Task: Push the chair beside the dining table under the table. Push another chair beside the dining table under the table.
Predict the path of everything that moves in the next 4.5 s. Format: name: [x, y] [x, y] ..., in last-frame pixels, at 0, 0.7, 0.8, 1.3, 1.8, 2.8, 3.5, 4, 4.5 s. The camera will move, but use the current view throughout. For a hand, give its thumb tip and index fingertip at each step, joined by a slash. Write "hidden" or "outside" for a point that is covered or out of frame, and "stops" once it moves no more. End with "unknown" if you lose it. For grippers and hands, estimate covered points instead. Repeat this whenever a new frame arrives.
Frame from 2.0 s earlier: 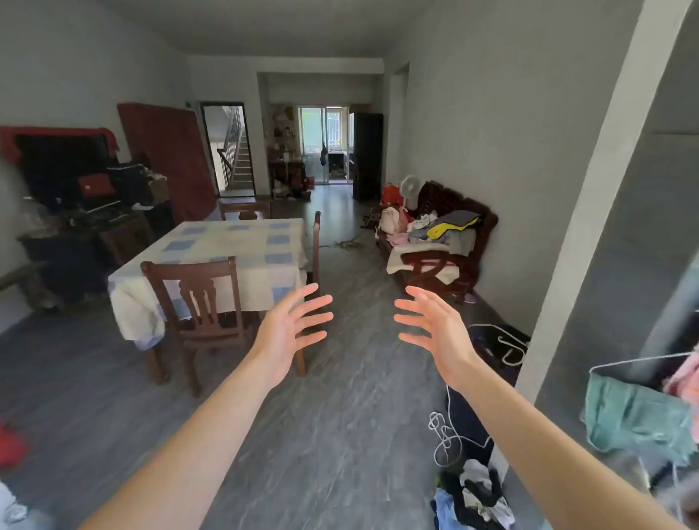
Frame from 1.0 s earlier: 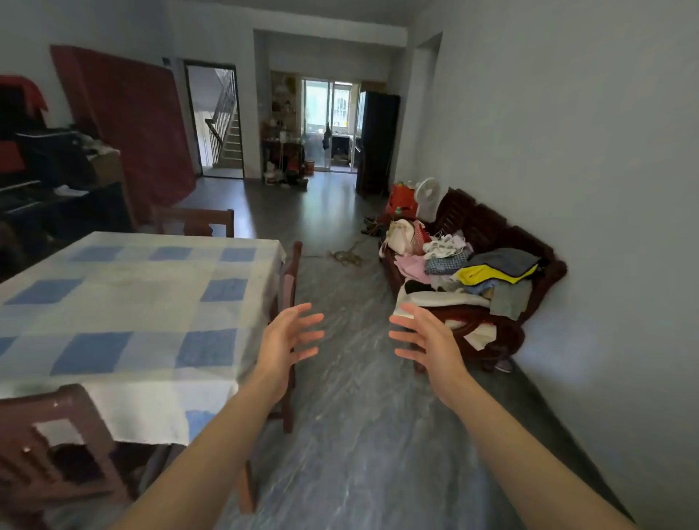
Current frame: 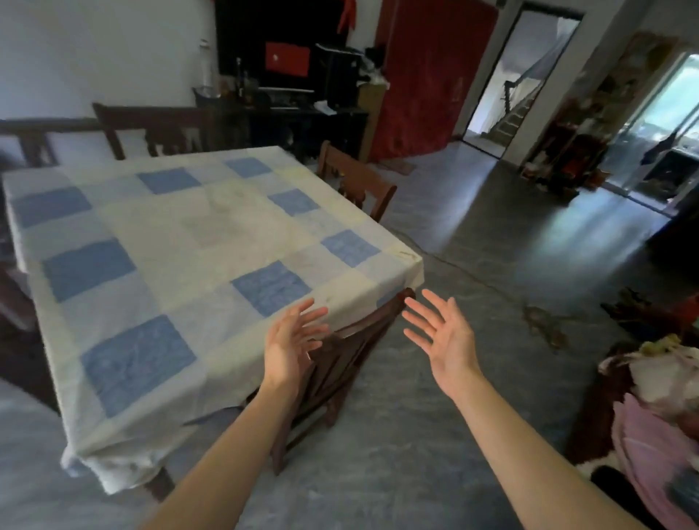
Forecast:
dark wooden chair with straight slats: [333, 377] [333, 377] [333, 369] [334, 377] [370, 442] [406, 456] stops
left hand: [294, 312]/[313, 304] [304, 330]/[310, 323] [304, 327]/[311, 321] [303, 338]/[322, 356] [379, 446]/[409, 471] [450, 492]/[441, 470] [483, 254]/[478, 248] [492, 158]/[493, 157] [429, 133]/[426, 132]
right hand: [451, 300]/[423, 294] [400, 276]/[391, 275] [394, 280]/[384, 280] [396, 293]/[401, 306] [467, 361]/[478, 380] [527, 378]/[515, 386] [553, 241]/[528, 238] [555, 158]/[537, 157] [464, 131]/[453, 133]

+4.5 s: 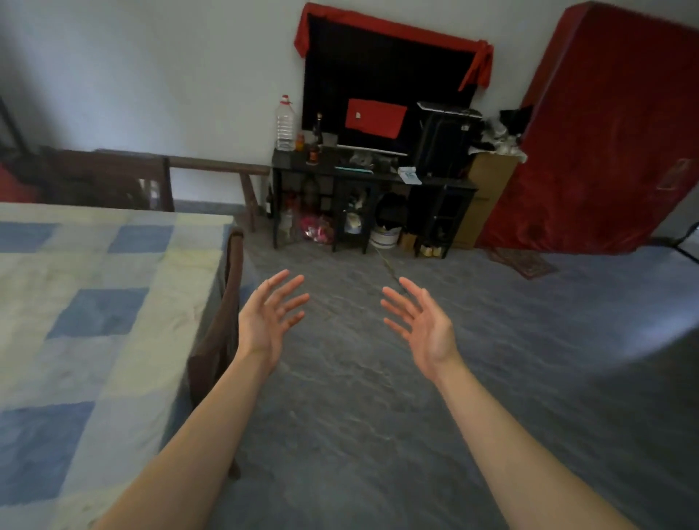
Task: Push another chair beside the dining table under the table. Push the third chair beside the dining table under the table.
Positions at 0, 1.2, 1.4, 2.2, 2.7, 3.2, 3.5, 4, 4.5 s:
dark wooden chair with carved back: [221, 333] [221, 333] [234, 327] [290, 347] [337, 361] [335, 373] [319, 357] stops
left hand: [271, 279]/[290, 272] [187, 337]/[175, 333] [184, 344]/[195, 337] [283, 345]/[297, 338] [364, 353]/[382, 340] [377, 360]/[396, 343] [369, 336]/[374, 323] [319, 152]/[311, 150] [275, 107]/[270, 105]
right hand: [422, 290]/[400, 282] [232, 222]/[223, 223] [225, 234]/[221, 239] [292, 242]/[295, 245] [354, 244]/[354, 250] [363, 249]/[366, 252] [355, 238]/[355, 238] [353, 126]/[337, 128] [313, 94]/[302, 95]

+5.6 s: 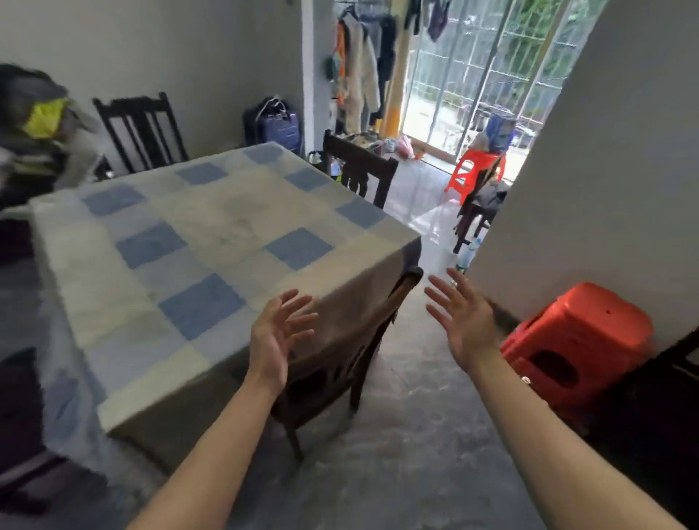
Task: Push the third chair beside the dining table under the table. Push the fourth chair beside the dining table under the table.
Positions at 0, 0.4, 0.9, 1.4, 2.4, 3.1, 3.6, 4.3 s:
dark wooden chair with carved back: [339, 366] [339, 366] [344, 361] [354, 372] [416, 454] [437, 378] stops
left hand: [277, 298]/[298, 293] [259, 347]/[271, 332] [260, 352]/[283, 354] [280, 375]/[298, 384] [388, 510]/[411, 518] [522, 205]/[516, 201] [492, 142]/[490, 137] [370, 126]/[367, 124]
right hand: [465, 279]/[445, 271] [432, 256]/[417, 252] [405, 259]/[396, 264] [415, 278]/[417, 284] [511, 344]/[517, 360] [653, 194]/[620, 191] [576, 134]/[560, 132] [406, 90]/[397, 93]

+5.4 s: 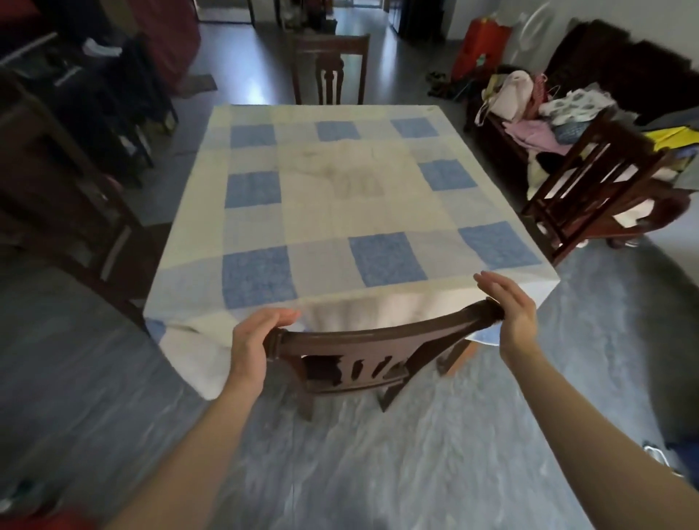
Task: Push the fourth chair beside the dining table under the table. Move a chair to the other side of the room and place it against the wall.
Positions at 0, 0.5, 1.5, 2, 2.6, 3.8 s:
dark wooden chair with carved back: [360, 361] [368, 363] [365, 469] [368, 459] stops
left hand: [275, 314]/[293, 314] [277, 320]/[287, 335] outside [272, 509]/[301, 527] [636, 319]/[647, 317] [672, 125]/[659, 119]
right hand: [488, 288]/[479, 280] [475, 300]/[470, 307] [561, 492]/[560, 515] [579, 489]/[566, 495] outside outside/[689, 91]

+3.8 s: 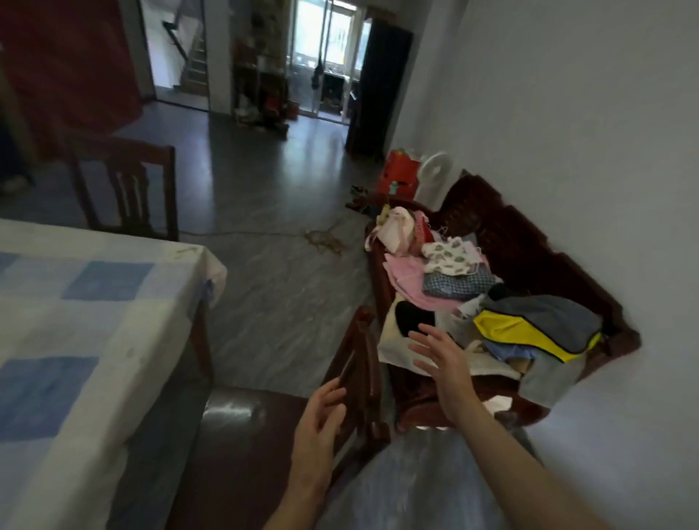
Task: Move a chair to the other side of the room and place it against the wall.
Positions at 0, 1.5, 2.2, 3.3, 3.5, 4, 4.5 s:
dark wooden chair with straight slats: [339, 421] [304, 420] [353, 268] [237, 126] [211, 112] [151, 85] [100, 72]
left hand: [345, 410]/[341, 384] [357, 411]/[377, 405] [336, 212]/[341, 222] [207, 73]/[209, 73] [174, 62]/[179, 59] [119, 33]/[121, 36] [65, 22]/[67, 27]
right hand: [429, 340]/[420, 331] [351, 310]/[356, 312] [395, 189]/[399, 191] [261, 79]/[263, 79] [232, 67]/[232, 66] [172, 46]/[174, 47] [120, 37]/[120, 35]

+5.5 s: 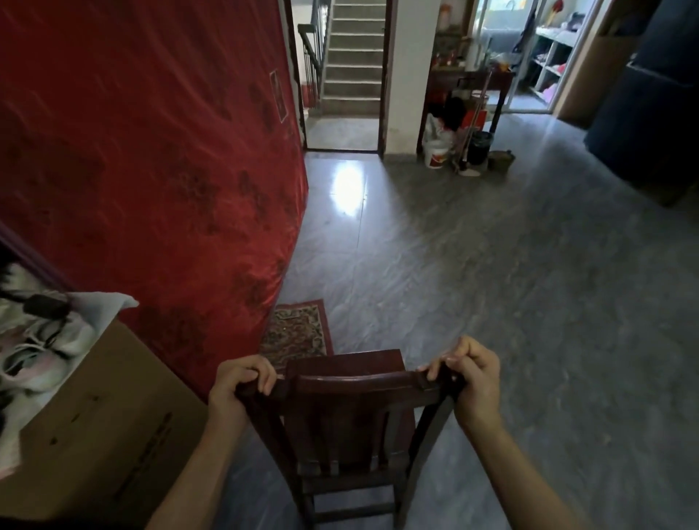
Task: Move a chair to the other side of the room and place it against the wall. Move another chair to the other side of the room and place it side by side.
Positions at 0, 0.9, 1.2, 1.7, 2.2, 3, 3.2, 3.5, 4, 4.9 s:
dark wooden chair with straight slats: [349, 432] [314, 512] outside outside outside hidden hidden hidden hidden hidden
left hand: [260, 373]/[262, 390] [219, 471]/[221, 491] outside outside outside unknown
right hand: [444, 356]/[453, 363] [424, 509]/[422, 528] outside outside outside unknown

